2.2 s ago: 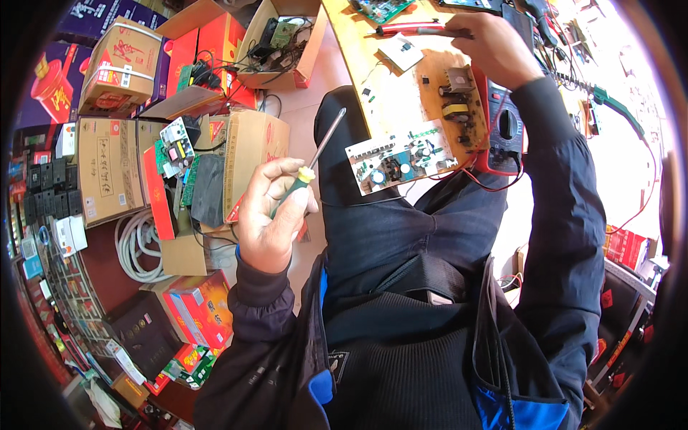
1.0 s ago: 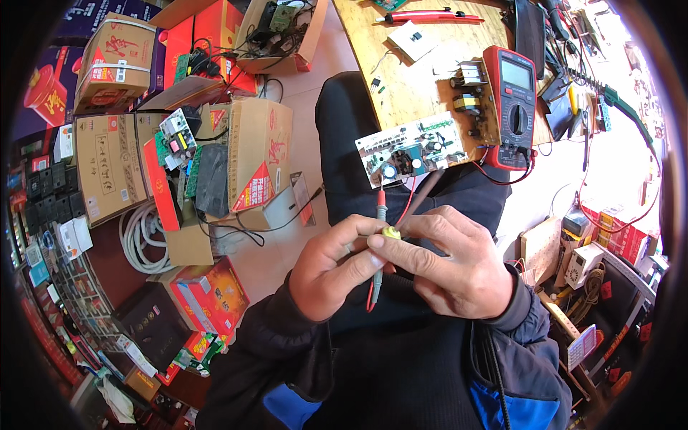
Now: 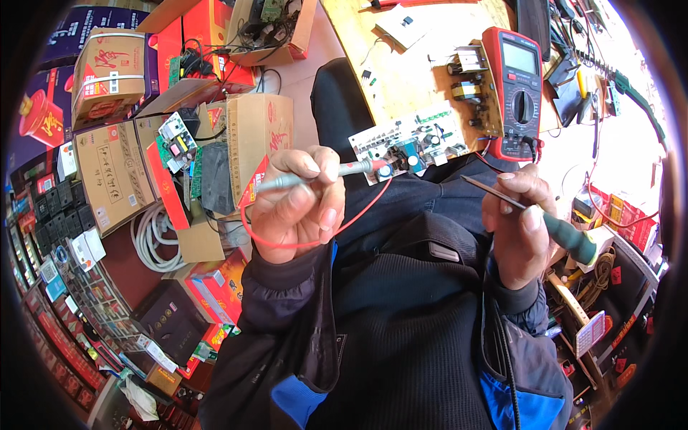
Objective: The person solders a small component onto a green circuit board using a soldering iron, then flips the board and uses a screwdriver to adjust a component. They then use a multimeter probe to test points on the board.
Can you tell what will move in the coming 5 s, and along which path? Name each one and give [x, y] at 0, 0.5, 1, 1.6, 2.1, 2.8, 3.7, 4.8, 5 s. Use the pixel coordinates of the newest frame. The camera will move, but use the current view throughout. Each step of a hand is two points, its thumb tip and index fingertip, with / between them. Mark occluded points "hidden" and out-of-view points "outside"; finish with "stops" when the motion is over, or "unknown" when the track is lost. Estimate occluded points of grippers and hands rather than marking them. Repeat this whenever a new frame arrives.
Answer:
green and yellow screwdriver: [537, 216] [522, 202] [482, 165] [477, 157] [471, 157] [463, 149] [454, 144] [476, 148] [473, 150]
grey and red multimeter probe: [320, 174] [336, 161] [345, 167] [346, 162] [350, 170] [368, 183] [368, 185] [351, 79] [362, 81]
left hand: [302, 198]/[309, 158] [336, 174]/[348, 152] [354, 177]/[359, 161] [357, 172]/[363, 155] [367, 176]/[372, 161] [383, 188]/[383, 164] [380, 187]/[383, 165] [332, 62]/[346, 59] [350, 60]/[356, 60]
right hand: [534, 218]/[503, 179] [508, 208]/[510, 186] [470, 172]/[477, 156] [464, 163]/[471, 148] [457, 163]/[467, 150] [451, 155]/[456, 146] [441, 150]/[447, 142] [462, 151]/[465, 143] [460, 154]/[464, 145]

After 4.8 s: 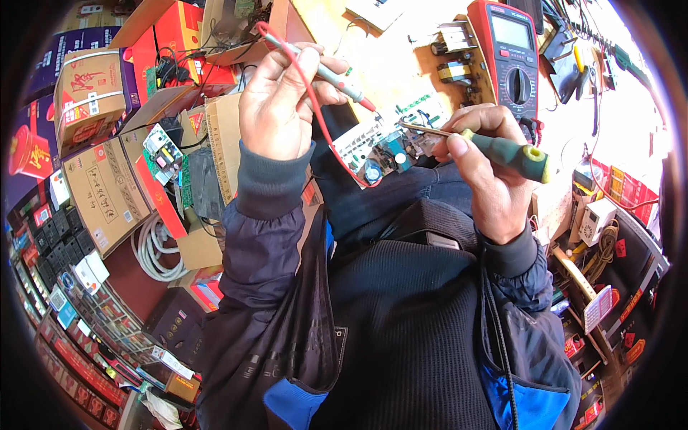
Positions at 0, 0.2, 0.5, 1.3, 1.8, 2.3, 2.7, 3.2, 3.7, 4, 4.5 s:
green and yellow screwdriver: [469, 137] [466, 140] [462, 141] [458, 139] [448, 126] [440, 122] [443, 119] [444, 113] [440, 110] [440, 108] [450, 122]
grey and red multimeter probe: [324, 72] [336, 72] [336, 67] [334, 187] [341, 178] [341, 178] [341, 177] stops
left hand: [299, 56]/[316, 50] [319, 52]/[328, 50] [318, 49]/[328, 43] [347, 198]/[334, 180] [352, 190]/[340, 169] [354, 185]/[342, 163] unknown
right hand: [453, 142]/[457, 132] [451, 145]/[455, 134] [448, 147]/[452, 138] [443, 146]/[449, 133] [430, 131]/[438, 124] [425, 128]/[433, 123] [427, 119]/[438, 117] [421, 114]/[434, 110] [418, 110]/[429, 108] [419, 106]/[426, 105] [432, 126]/[442, 109]

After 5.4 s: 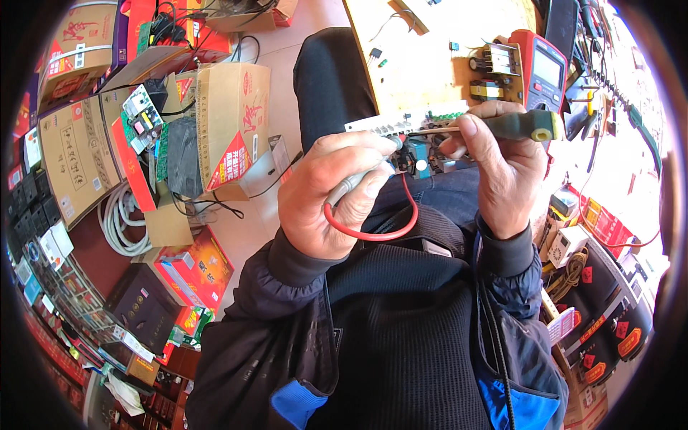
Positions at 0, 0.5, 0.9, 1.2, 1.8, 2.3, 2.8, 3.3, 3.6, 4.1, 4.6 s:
green and yellow screwdriver: [479, 127] [485, 134] [484, 143] [481, 140] [480, 140] [479, 140] [479, 142] [476, 141] [475, 143] [465, 145] [468, 141]
grey and red multimeter probe: [358, 174] [360, 173] [359, 172] [355, 176] [360, 183] [362, 182] [367, 179] [364, 176] [359, 176] [348, 184] [287, 174]
left hand: [379, 176]/[373, 155] [382, 178]/[374, 157] [380, 177]/[372, 156] [377, 181]/[366, 161] [382, 187]/[372, 166] [382, 185]/[375, 164] [386, 182]/[380, 158] [382, 179]/[377, 153] [380, 177]/[374, 151] [358, 182]/[356, 157] [289, 145]/[299, 144]
right hand: [466, 127]/[471, 112] [475, 139]/[487, 107] [467, 145]/[477, 130] [463, 144]/[471, 127] [460, 144]/[470, 127] [461, 143]/[471, 130] [462, 144]/[471, 133] [457, 145]/[467, 133] [452, 147]/[464, 138] [446, 150]/[453, 137] [450, 148]/[456, 132]

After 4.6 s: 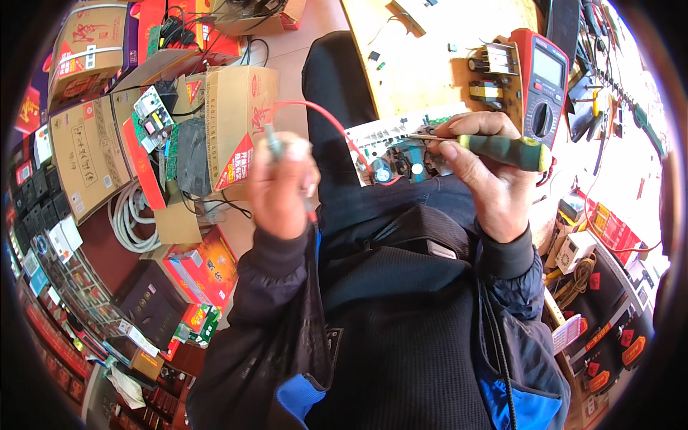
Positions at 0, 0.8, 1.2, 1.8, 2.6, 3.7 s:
grey and red multimeter probe: [289, 174] [329, 164] stops
left hand: [291, 146]/[301, 145] [357, 140]/[359, 121] stops

